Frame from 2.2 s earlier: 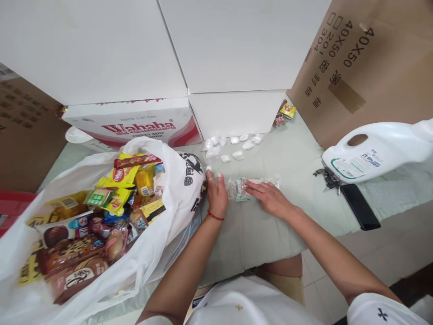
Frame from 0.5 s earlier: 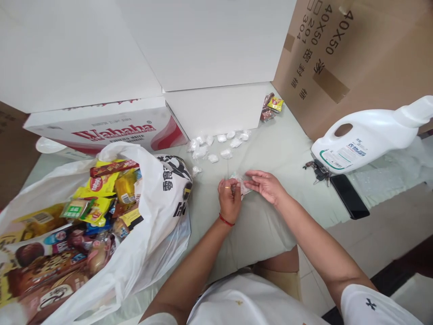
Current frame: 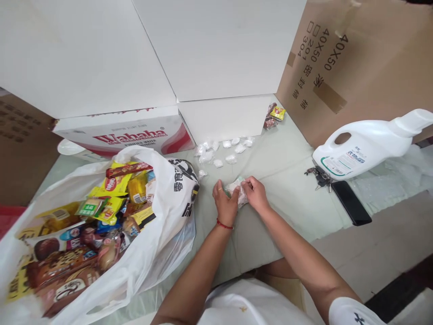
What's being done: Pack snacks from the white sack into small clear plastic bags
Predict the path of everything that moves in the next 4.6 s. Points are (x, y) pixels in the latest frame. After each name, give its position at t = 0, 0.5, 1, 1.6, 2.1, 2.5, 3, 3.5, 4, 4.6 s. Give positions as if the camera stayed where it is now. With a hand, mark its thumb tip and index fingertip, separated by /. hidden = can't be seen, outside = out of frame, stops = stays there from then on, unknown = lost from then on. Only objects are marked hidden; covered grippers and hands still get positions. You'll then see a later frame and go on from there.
pale snack wrapped in clear plastic: (239, 190) (249, 204) (285, 150) hidden hidden hidden hidden hidden hidden hidden
small clear plastic bag: hidden hidden hidden (209, 151) (225, 193) (232, 227) (228, 220) (242, 214) (250, 209) (243, 229)
left hand: (236, 186)/(225, 179) (238, 194)/(238, 188) (231, 212)/(235, 210) (214, 224)/(218, 229) (217, 222)/(218, 220) (209, 222)/(212, 230) (220, 227)/(223, 230) (235, 243)/(228, 209) (212, 214)/(214, 220) (231, 231)/(231, 236)
right hand: (242, 182)/(242, 187) (250, 196)/(248, 203) (291, 138)/(290, 146) (216, 157)/(215, 156) (222, 196)/(233, 202) (248, 215)/(259, 221) (235, 223)/(239, 222) (249, 208)/(255, 210) (289, 208)/(295, 208) (251, 219)/(249, 216)

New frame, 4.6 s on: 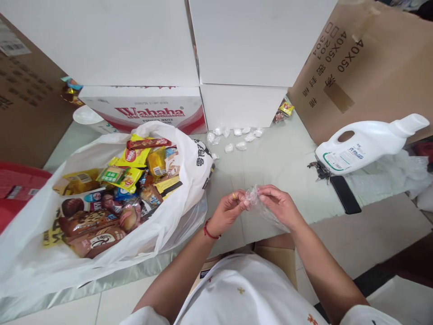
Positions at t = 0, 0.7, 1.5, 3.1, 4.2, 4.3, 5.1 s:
small clear plastic bag: (257, 201) (262, 214) (257, 191) (246, 191) (253, 184) (254, 184) (258, 171)
left hand: (249, 200)/(246, 207) (250, 186)/(255, 187) (234, 177)/(247, 185) (233, 181)/(233, 191) unknown
right hand: (265, 193)/(261, 193) (259, 184)/(263, 187) (275, 177)/(275, 183) (259, 190)/(264, 199) (279, 183)/(279, 185) (282, 184)/(283, 186) (283, 173)/(284, 178)

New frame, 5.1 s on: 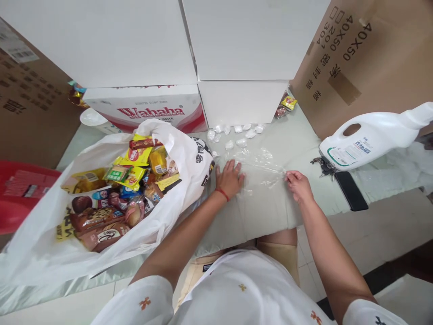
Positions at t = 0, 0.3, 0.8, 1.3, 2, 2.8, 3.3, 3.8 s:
small clear plastic bag: (258, 169) (254, 171) (259, 187) (263, 177) (267, 180) stops
left hand: (244, 172)/(241, 164) (248, 181)/(241, 167) (251, 202)/(245, 179) (252, 202)/(242, 177) (241, 195)/(238, 191) (253, 206)/(248, 205) (234, 215)/(231, 219) (260, 174)/(258, 169)
right hand: (284, 170)/(286, 175) (271, 179)/(276, 176) (289, 183)/(292, 182) (284, 150)/(285, 153) (250, 193)/(248, 179) (252, 193)/(248, 182) (250, 196)/(242, 186) (249, 198)/(241, 187)

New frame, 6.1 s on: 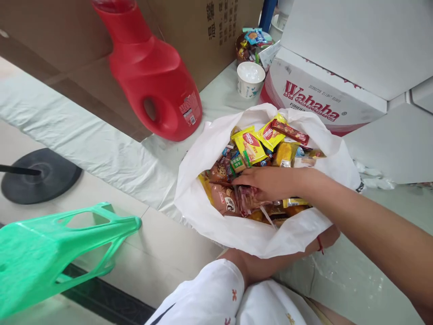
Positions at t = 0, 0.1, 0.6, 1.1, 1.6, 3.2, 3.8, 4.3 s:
small clear plastic bag: (348, 271) (348, 271) (348, 271) (348, 271) (348, 271) outside outside outside
pink and brown snack packet: (249, 197) (250, 197) (286, 221) (399, 245) (347, 235) (345, 239) (349, 239) (346, 232)
right hand: (258, 196)/(242, 189) (256, 199)/(247, 192) (297, 221)/(285, 209) (424, 247)/(404, 240) (368, 237)/(356, 235) (380, 292)/(368, 296) (395, 263)/(388, 261) (384, 250)/(378, 254)

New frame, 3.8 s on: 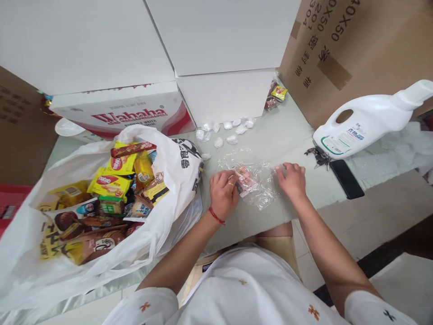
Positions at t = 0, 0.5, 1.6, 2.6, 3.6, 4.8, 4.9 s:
small clear plastic bag: (253, 181) (244, 186) (243, 196) (235, 178) (228, 181) (231, 192) (231, 190)
pink and brown snack packet: (245, 181) (246, 176) (243, 182) (244, 180) (241, 179) (245, 189) (251, 189)
left hand: (233, 181)/(241, 176) (243, 182)/(253, 177) (247, 190)/(244, 173) (238, 177)/(241, 175) (248, 187)/(245, 174) (232, 177)/(239, 185) (236, 185)/(239, 187)
right hand: (277, 170)/(281, 170) (251, 173)/(255, 177) (273, 201)/(264, 191) (249, 165)/(251, 163) (235, 198)/(231, 177) (244, 192)/(243, 189) (253, 186)/(253, 188)

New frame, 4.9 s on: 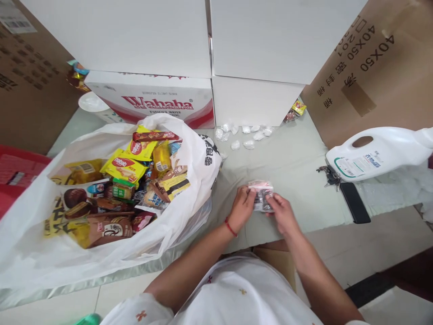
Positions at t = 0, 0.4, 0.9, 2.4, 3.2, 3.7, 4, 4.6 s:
small clear plastic bag: (261, 196) (303, 106) hidden hidden hidden hidden hidden hidden
pink and brown snack packet: (261, 197) (303, 106) hidden hidden hidden hidden hidden hidden
small clear plastic bag: hidden hidden (235, 128) (262, 219) (265, 198) (257, 188) (259, 193) (258, 202)
left hand: (252, 191)/(252, 193) (211, 234)/(213, 245) (207, 236)/(210, 245) (265, 224)/(262, 211) (240, 218)/(236, 221) (252, 215)/(246, 215) (237, 206)/(239, 208) (254, 189)/(250, 191)
right hand: (267, 194)/(264, 196) (315, 103)/(308, 115) (236, 129)/(235, 123) (267, 204)/(273, 211) (294, 173)/(299, 179) (255, 187)/(257, 191) (258, 192)/(257, 197) (261, 184)/(255, 185)

